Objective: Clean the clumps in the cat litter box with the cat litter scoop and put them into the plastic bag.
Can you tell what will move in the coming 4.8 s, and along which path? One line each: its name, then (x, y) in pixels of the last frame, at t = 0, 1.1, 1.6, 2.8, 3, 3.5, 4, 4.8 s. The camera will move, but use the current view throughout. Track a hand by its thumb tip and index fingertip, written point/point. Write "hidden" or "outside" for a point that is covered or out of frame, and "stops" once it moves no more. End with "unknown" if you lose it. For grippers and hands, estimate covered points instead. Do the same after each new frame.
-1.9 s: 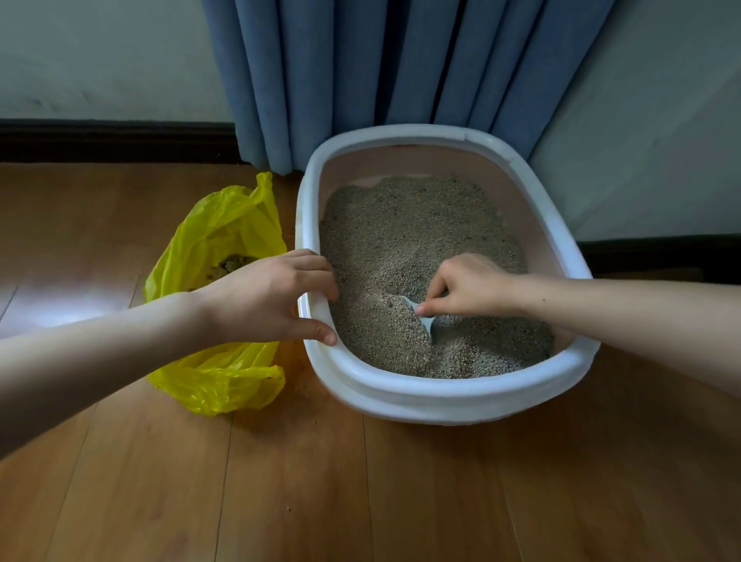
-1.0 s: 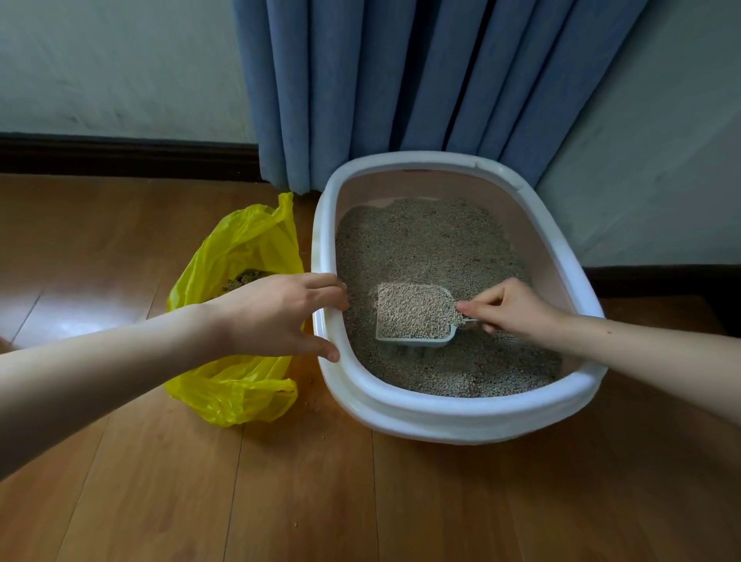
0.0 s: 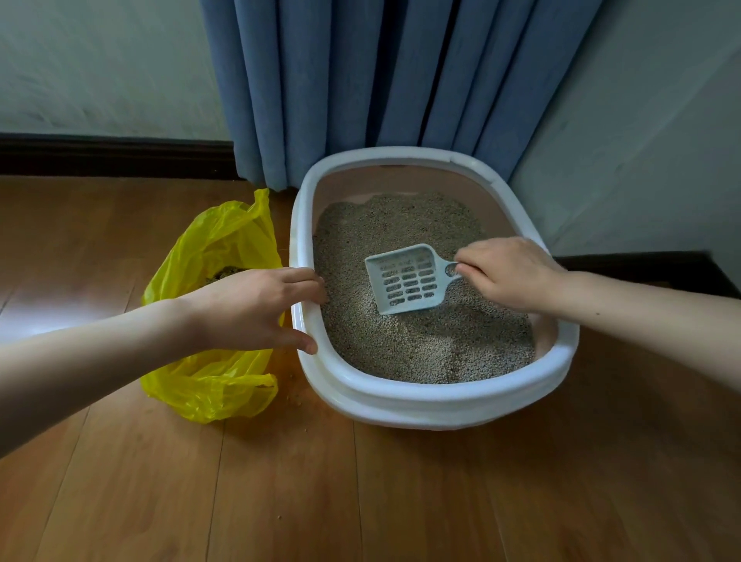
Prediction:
light blue slotted litter scoop: (426, 276) (488, 296) (468, 335) (407, 308) (413, 300) (412, 301) (410, 292) (397, 289)
right hand: (456, 265)/(467, 274) (500, 272)/(525, 271) (482, 325)/(504, 329) (435, 305)/(439, 324) (442, 300)/(446, 318) (446, 301)/(449, 321) (444, 296)/(447, 316) (423, 293)/(433, 316)

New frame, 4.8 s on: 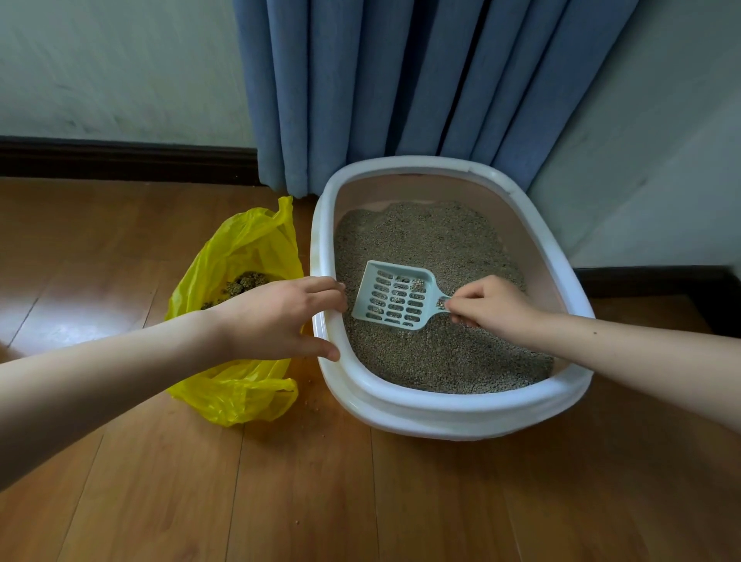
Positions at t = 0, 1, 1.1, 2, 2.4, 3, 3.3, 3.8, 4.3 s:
light blue slotted litter scoop: (418, 298) (387, 255) (358, 249) (265, 260) (427, 221) (427, 293) (426, 282) (475, 332) (390, 273)
left hand: (341, 352)/(348, 310) (304, 275)/(306, 254) (259, 240)/(260, 220) (188, 266)/(189, 249) (258, 233)/(251, 203) (342, 284)/(349, 264) (338, 286)/(346, 267) (340, 288)/(342, 278) (339, 288)/(339, 278)
right hand: (444, 302)/(454, 325) (419, 259)/(421, 289) (393, 253)/(394, 281) (305, 262)/(312, 280) (460, 240)/(453, 252) (470, 298)/(442, 293) (464, 268)/(435, 271) (550, 306)/(490, 314) (451, 271)/(412, 263)

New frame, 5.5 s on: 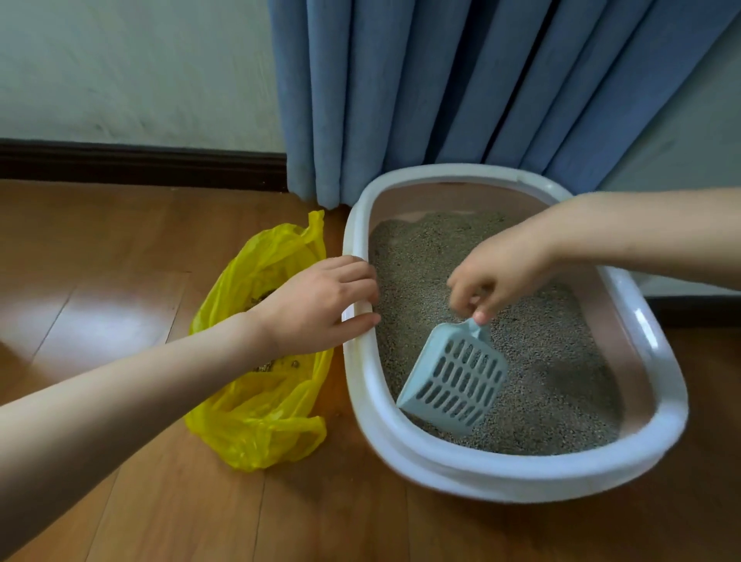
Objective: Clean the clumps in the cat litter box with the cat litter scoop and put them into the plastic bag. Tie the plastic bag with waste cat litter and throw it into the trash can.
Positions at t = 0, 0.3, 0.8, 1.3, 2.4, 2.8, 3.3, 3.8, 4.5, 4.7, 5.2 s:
light blue slotted litter scoop: (461, 359) (438, 339) (421, 317) (468, 316) (587, 341) (579, 383) (564, 391) (569, 386) stops
yellow plastic bag: (261, 350) (261, 350) (261, 350) (261, 350) (261, 350) (261, 350) (261, 350) (261, 350) (252, 347) (227, 331) outside
left hand: (384, 313)/(373, 306) (377, 320)/(377, 304) (373, 321)/(378, 302) (379, 319)/(378, 307) (408, 351)/(402, 335) (421, 362)/(412, 343) (423, 367)/(411, 351) (325, 281)/(333, 265) (283, 241)/(287, 229) (247, 215)/(256, 208) outside
right hand: (475, 323)/(491, 315) (439, 305)/(453, 307) (415, 287)/(422, 293) (470, 279)/(483, 285) (619, 345)/(652, 368) (621, 387)/(649, 414) (597, 400)/(630, 422) (391, 304)/(417, 313) (299, 415)/(272, 390) (291, 370)/(255, 364) unknown

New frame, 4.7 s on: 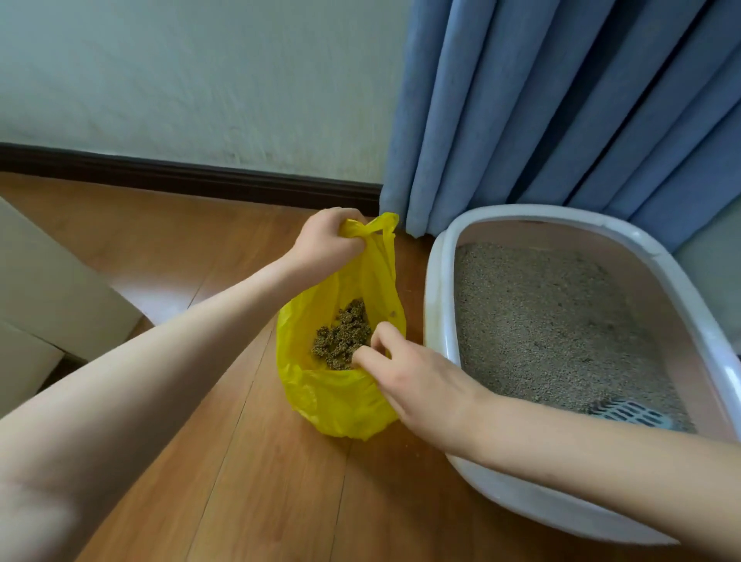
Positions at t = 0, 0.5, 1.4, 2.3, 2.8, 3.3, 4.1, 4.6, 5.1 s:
yellow plastic bag: (340, 336) (334, 108) hidden hidden hidden hidden hidden hidden hidden
left hand: (360, 242)/(369, 237) outside unknown
right hand: (393, 376)/(365, 367) (530, 114)/(503, 109) unknown

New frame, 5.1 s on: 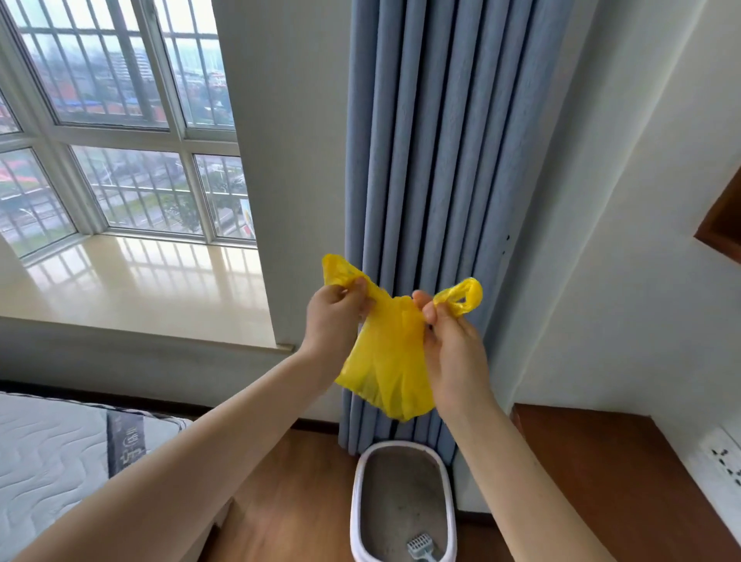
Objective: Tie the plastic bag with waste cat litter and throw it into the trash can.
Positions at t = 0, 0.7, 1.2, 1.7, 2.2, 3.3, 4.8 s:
yellow plastic bag: (394, 350) (396, 390) (415, 379) (435, 406) (394, 426) hidden hidden
left hand: (359, 279)/(365, 300) (406, 301)/(402, 300) (419, 346)/(420, 361) (453, 377)/(454, 385) (297, 398)/(291, 363) unknown
right hand: (429, 302)/(416, 308) (409, 304)/(401, 325) (434, 259)/(421, 284) (437, 357)/(435, 347) (403, 372)/(400, 387) unknown

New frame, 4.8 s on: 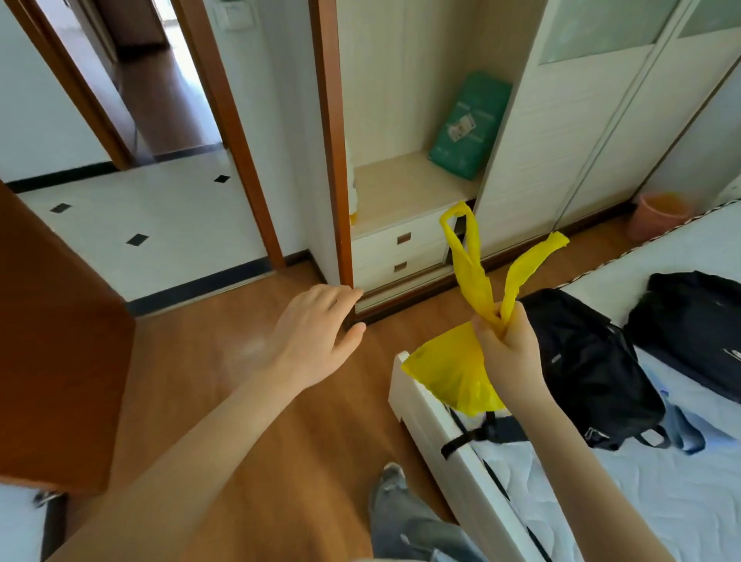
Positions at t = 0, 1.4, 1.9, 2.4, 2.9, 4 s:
yellow plastic bag: (463, 355) (491, 153) (598, 125) (641, 105) (686, 94) outside
left hand: (364, 325)/(357, 294) (465, 128)/(478, 123) (574, 99)/(585, 96) (621, 90)/(629, 89) (662, 78)/(666, 78) outside
right hand: (480, 316)/(489, 325) (511, 142)/(511, 145) (615, 113)/(617, 118) (663, 92)/(664, 98) (709, 81)/(710, 84) outside

